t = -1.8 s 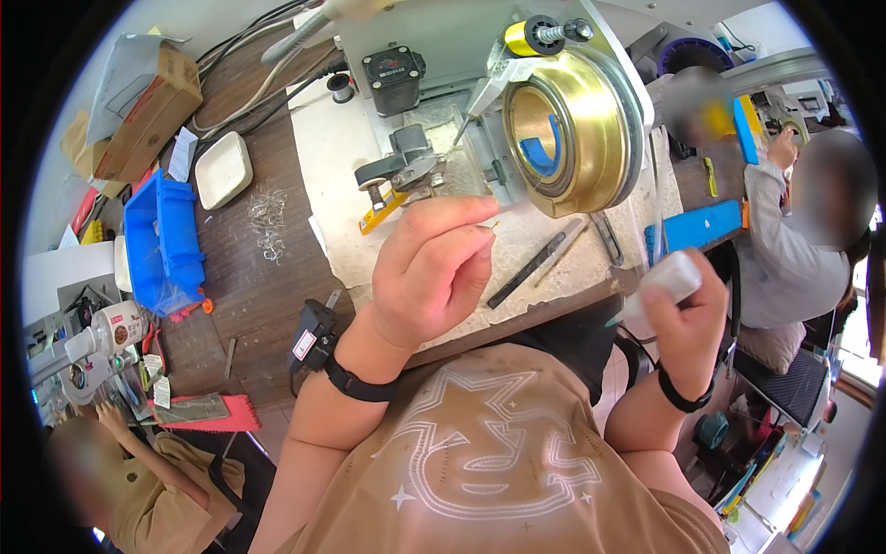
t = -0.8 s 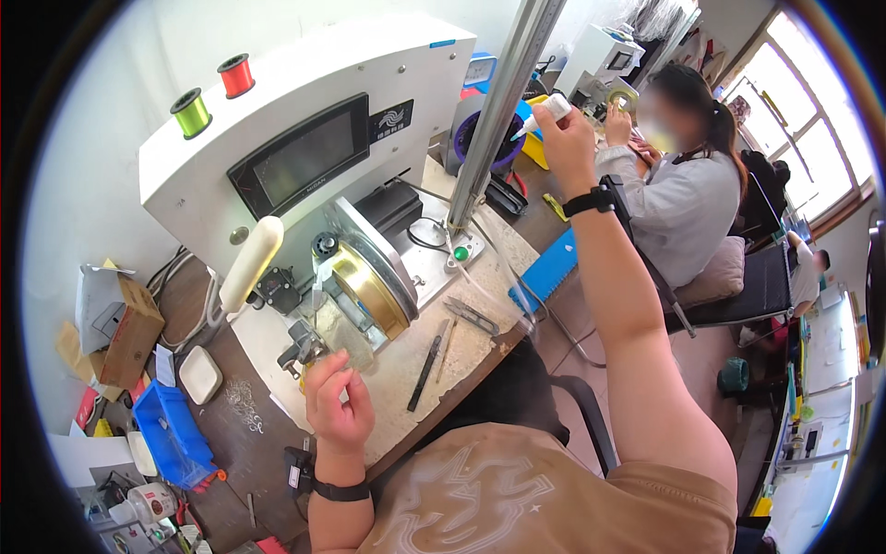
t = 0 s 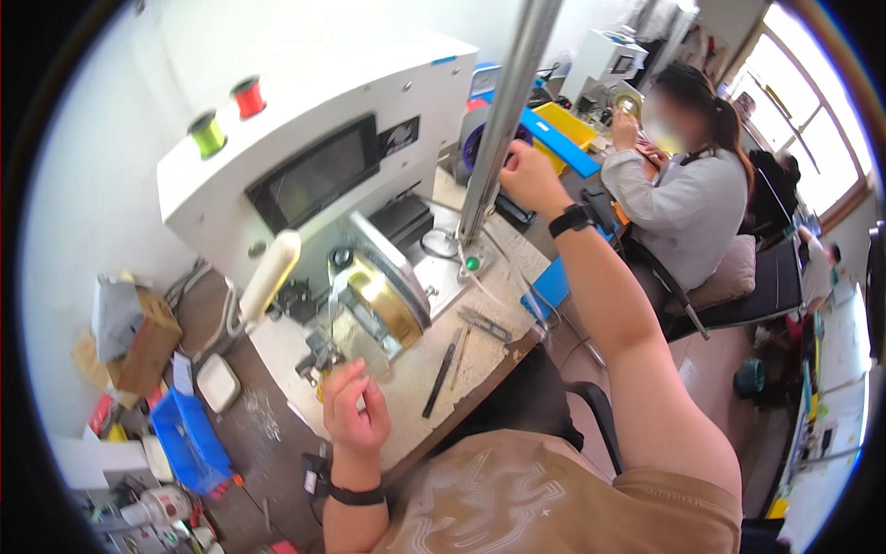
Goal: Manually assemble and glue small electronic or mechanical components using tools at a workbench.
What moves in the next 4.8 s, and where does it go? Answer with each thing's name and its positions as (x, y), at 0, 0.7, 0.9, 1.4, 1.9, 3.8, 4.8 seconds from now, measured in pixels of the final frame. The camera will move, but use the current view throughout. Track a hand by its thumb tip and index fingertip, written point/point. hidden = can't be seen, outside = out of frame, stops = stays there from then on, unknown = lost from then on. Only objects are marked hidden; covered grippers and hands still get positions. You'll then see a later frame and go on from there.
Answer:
black utility knife: (440, 374) (438, 384) (440, 387) (459, 376) (434, 372) (437, 382) (477, 376)
left hand: (368, 378)/(363, 378) (376, 372)/(370, 368) stops
right hand: (489, 167)/(500, 159) (463, 375)/(451, 369) (459, 378)/(452, 371) (460, 398)/(465, 354) (435, 393)/(440, 354) (431, 397)/(432, 370) (495, 362)/(476, 356)

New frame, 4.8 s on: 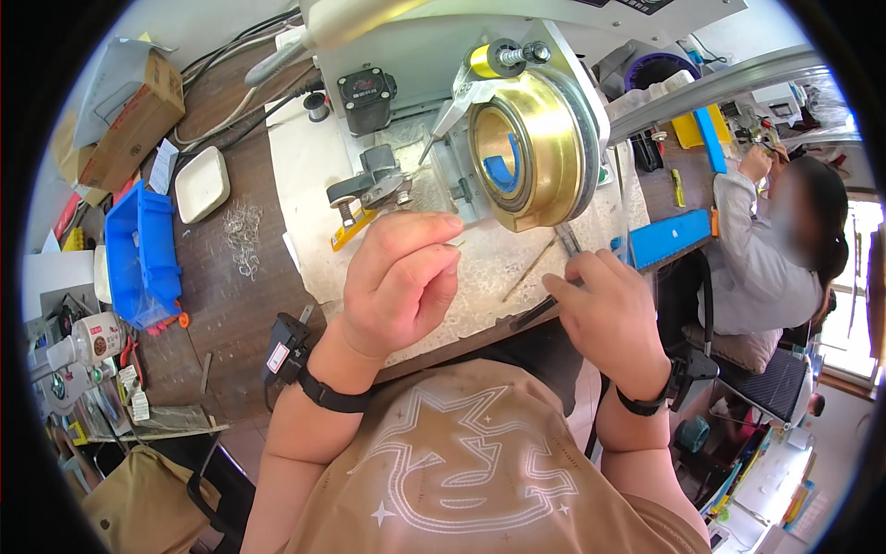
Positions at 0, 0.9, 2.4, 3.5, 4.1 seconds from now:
black utility knife: (544, 306) (570, 330) (517, 307) (526, 319) (521, 311)
right hand: (572, 301)/(556, 283) (574, 314)/(562, 289) (523, 302)/(509, 284) (532, 312)/(521, 289) (533, 313)/(521, 287)

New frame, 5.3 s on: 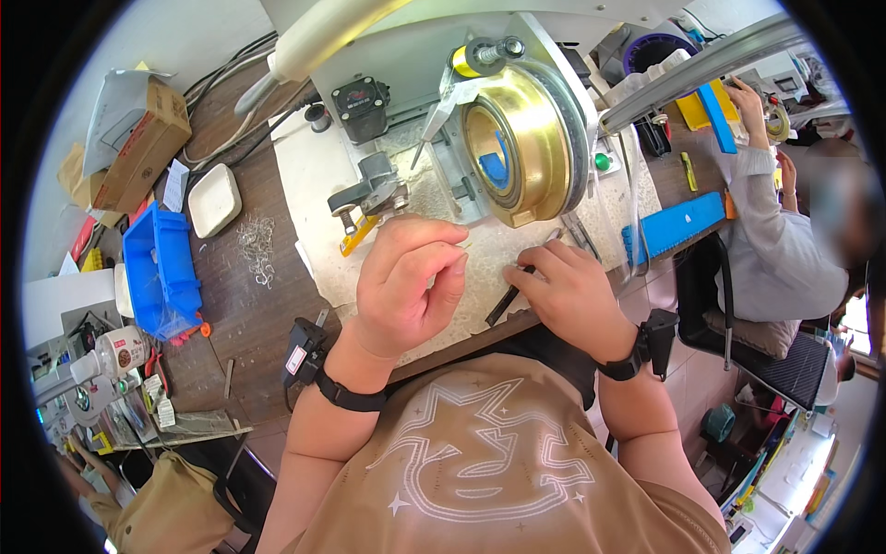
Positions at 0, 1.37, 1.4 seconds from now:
right hand: (534, 291)/(518, 272) (674, 345)/(668, 355) (673, 330)/(670, 338)

